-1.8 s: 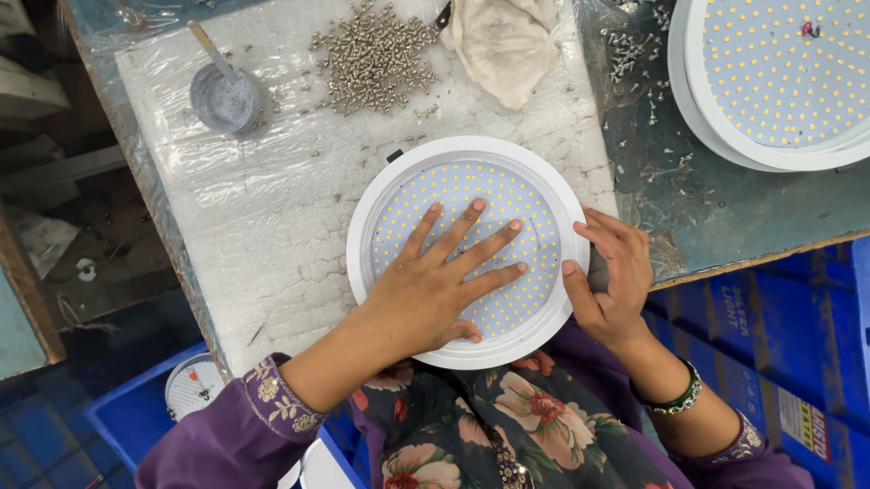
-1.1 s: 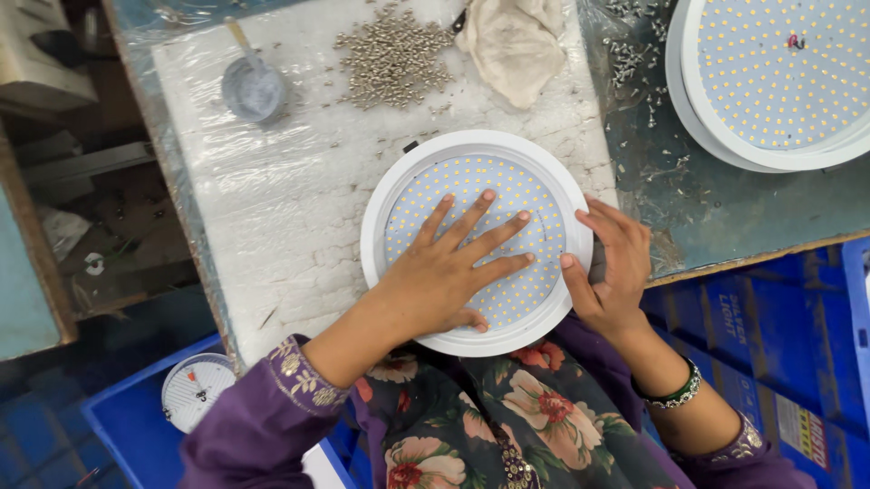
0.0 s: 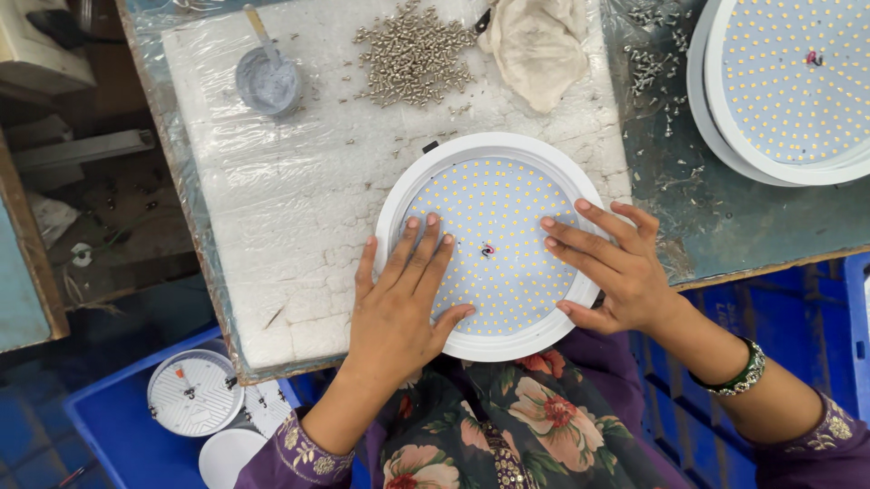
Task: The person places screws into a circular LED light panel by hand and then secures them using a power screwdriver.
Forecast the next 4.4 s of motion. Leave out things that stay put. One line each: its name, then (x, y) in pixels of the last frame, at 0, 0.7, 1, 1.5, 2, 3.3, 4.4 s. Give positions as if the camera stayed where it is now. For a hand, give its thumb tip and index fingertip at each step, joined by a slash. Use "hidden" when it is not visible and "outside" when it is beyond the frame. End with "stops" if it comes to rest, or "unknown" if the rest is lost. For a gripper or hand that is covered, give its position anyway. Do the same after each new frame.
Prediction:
left hand: (471, 310)/(447, 240) (476, 310)/(451, 241) (477, 308)/(451, 238) (476, 310)/(452, 237) (477, 307)/(451, 237) (437, 141)/(437, 130) (427, 265)/(428, 252)
right hand: (555, 300)/(549, 243) (570, 287)/(554, 247) (572, 285)/(556, 245) (573, 285)/(556, 246) (574, 286)/(556, 245) (580, 282)/(566, 242) outside

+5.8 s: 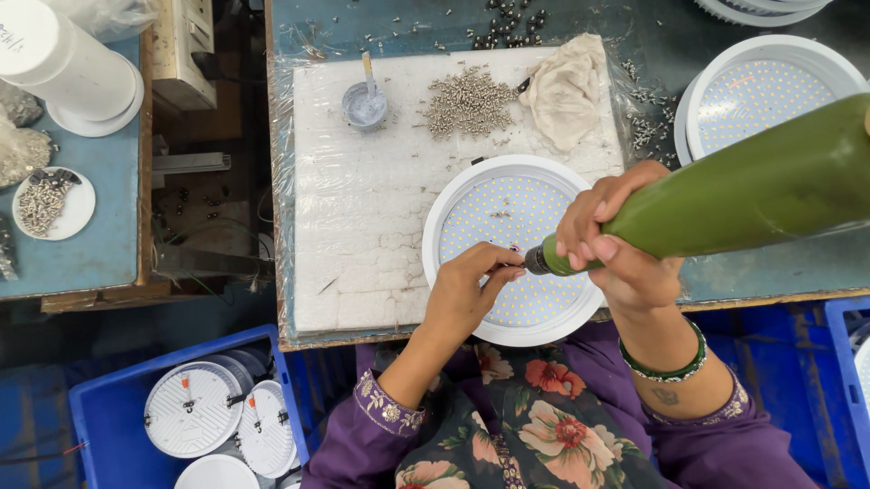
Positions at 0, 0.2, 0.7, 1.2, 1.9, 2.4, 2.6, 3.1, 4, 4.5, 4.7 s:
green power screwdriver: (720, 197) (709, 187) (627, 149) (622, 170) (598, 180) (588, 167) (573, 158) (580, 162) (716, 175) (719, 170) (733, 172)
left hand: (521, 272)/(517, 256) (510, 263)/(508, 228) (490, 235)/(488, 194) (491, 235)/(493, 196) (497, 288)/(479, 238) (492, 281)/(480, 240) (492, 281)/(480, 240) (491, 280)/(479, 239) (462, 169)/(451, 161) (505, 239)/(503, 228) (529, 268)/(522, 239)
right hand: (598, 239)/(611, 211) (578, 229)/(594, 200) (529, 196)/(542, 171) (524, 208)/(539, 186) (505, 208)/(523, 189) (500, 206)/(518, 187) (494, 205)/(510, 186) (496, 208)/(510, 190) (605, 216)/(619, 200) (597, 223)/(610, 199) (597, 224)/(609, 202)

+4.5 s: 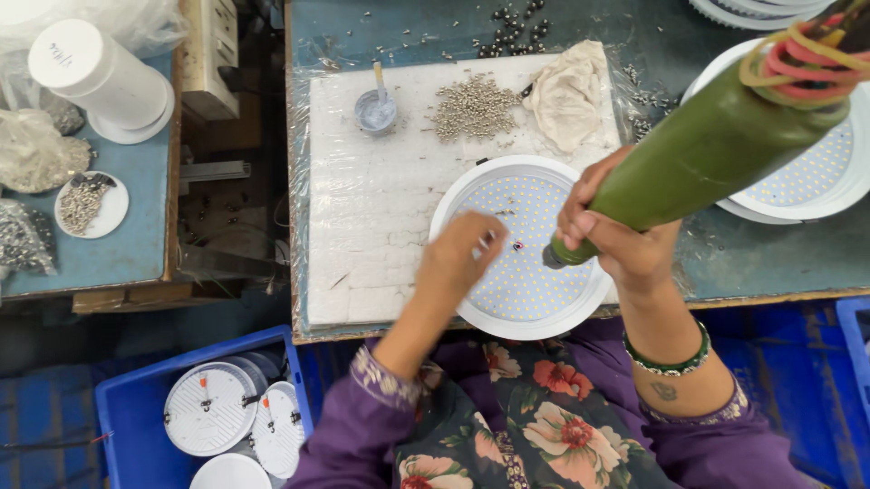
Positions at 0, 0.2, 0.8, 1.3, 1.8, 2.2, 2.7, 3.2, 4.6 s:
green power screwdriver: (693, 160) (704, 160) (708, 171) (684, 183) (671, 202) (662, 190) (667, 180) (716, 130) (662, 146)
small silver screw: hidden (528, 261) (534, 263) (541, 253) hidden hidden hidden (543, 249) (543, 249)
small silver screw: hidden hidden hidden hidden hidden hidden hidden (505, 209) (530, 211)
left hand: (500, 236)/(498, 226) (524, 264)/(515, 235) (532, 269)/(517, 229) (538, 256)/(537, 213) (538, 252)/(543, 214) (537, 248)/(539, 209) (525, 241)/(525, 208) (500, 210)/(496, 202) (523, 217)/(522, 175)
right hand: (581, 215)/(593, 192) (580, 214)/(592, 194) (592, 222)/(604, 197) (583, 221)/(599, 198) (575, 229)/(591, 209) (565, 217)/(583, 199) (571, 218)/(587, 196) (599, 179)/(612, 162) (560, 178)/(579, 157)

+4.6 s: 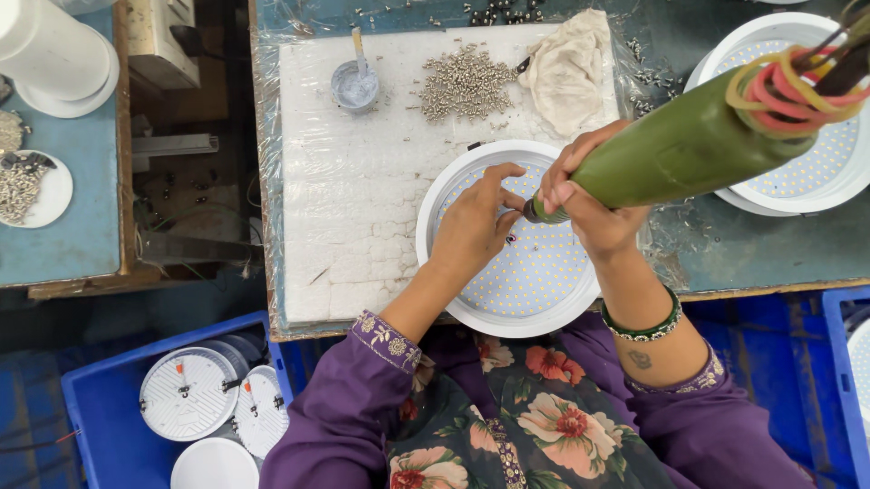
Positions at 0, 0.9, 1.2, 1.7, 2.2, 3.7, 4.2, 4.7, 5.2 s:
green power screwdriver: (673, 152) (651, 133) (644, 131) (691, 107) (720, 142) (726, 203) (695, 217) (645, 223) (654, 220)
small silver screw: hidden hidden hidden hidden (495, 236) (510, 279) (508, 272) hidden hidden
left hand: (516, 216)/(516, 172) (510, 211)/(513, 169) (509, 212)/(512, 169) (496, 209)/(488, 200) (494, 239)/(489, 229) (506, 277)/(492, 260) (508, 270)/(497, 248) (501, 264)/(501, 233) (499, 266)/(497, 232)
right hand: (559, 183)/(581, 160) (546, 171)/(564, 151) (546, 173)/(561, 151) (566, 168)/(583, 146) (576, 206)/(590, 182) (597, 257)/(604, 227) (561, 256)/(580, 226) (539, 251)/(558, 229) (541, 248)/(560, 227)

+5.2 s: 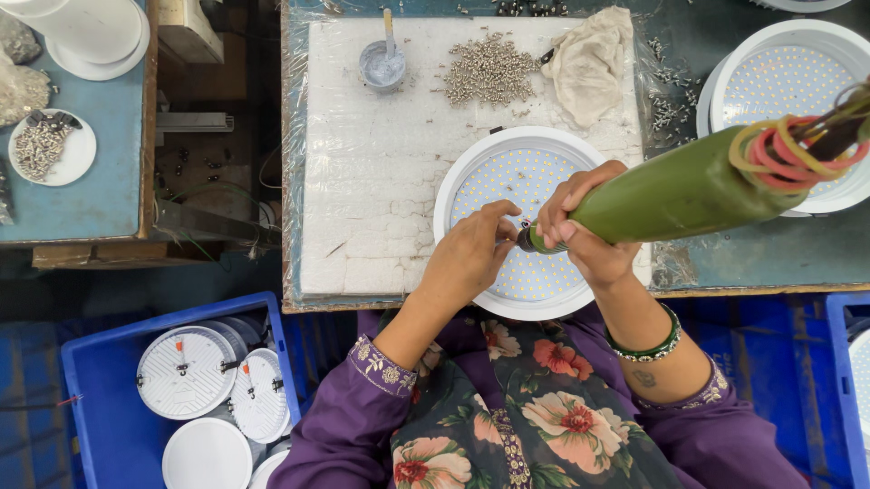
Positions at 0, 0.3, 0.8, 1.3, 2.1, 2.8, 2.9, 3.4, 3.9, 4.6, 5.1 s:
green power screwdriver: (673, 193) (677, 190) (670, 187) (663, 181) (634, 183) (612, 187) (610, 191) (622, 178) (730, 128) (760, 110) (755, 132)
small silver screw: hidden hidden hidden hidden hidden hidden hidden hidden hidden (501, 215) (532, 229)
left hand: (511, 245)/(512, 209) (508, 242)/(510, 206) (506, 243)/(511, 206) (505, 263)/(509, 215) (504, 259)/(509, 211) (505, 258)/(507, 209) (505, 259)/(507, 210) (503, 257)/(507, 210) (437, 173)/(429, 156) (495, 213)/(499, 205) (521, 229)/(528, 223)
right hand: (559, 221)/(579, 199) (562, 221)/(581, 201) (561, 219)/(577, 197) (558, 218)/(575, 195) (537, 217)/(553, 196) (522, 221)/(538, 203) (521, 222)/(536, 206) (526, 214)/(543, 196) (624, 167)/(639, 156) (633, 161)/(649, 143) (619, 178)/(635, 157)

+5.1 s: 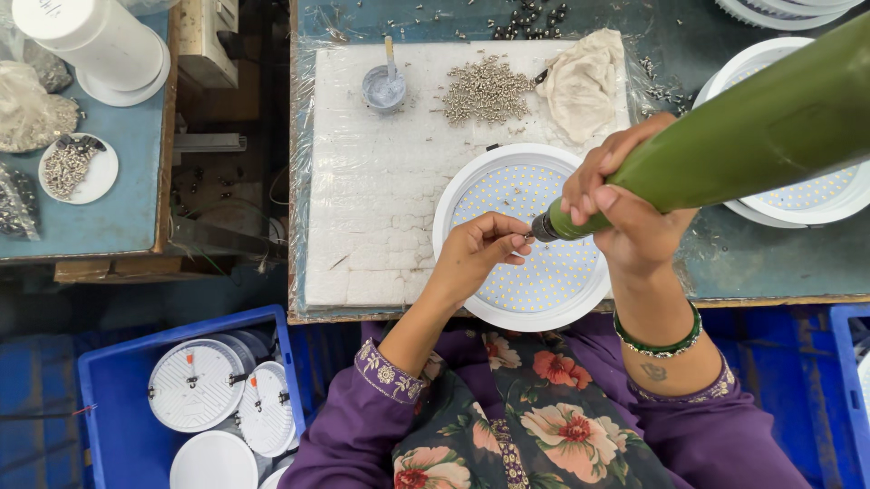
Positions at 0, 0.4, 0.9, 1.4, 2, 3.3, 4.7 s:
green power screwdriver: (727, 139) (736, 127) (709, 68) (705, 67) (696, 53) (747, 123) (702, 190)
small silver screw: (529, 236) (539, 206) (551, 165) (557, 162) hidden hidden hidden
small silver screw: hidden hidden hidden hidden hidden (515, 215) (514, 271)
left hand: (518, 237)/(525, 231) (530, 206)/(529, 183) (547, 168)/(550, 126) (544, 169)/(557, 119) (541, 163)/(552, 120) (512, 219)/(514, 209) (512, 274)/(500, 236)
right hand: (603, 183)/(618, 163) (611, 160)/(633, 141) (601, 106)/(619, 95) (605, 105)/(620, 90) (602, 104)/(610, 88) (616, 184)/(630, 164) (575, 242)/(588, 212)

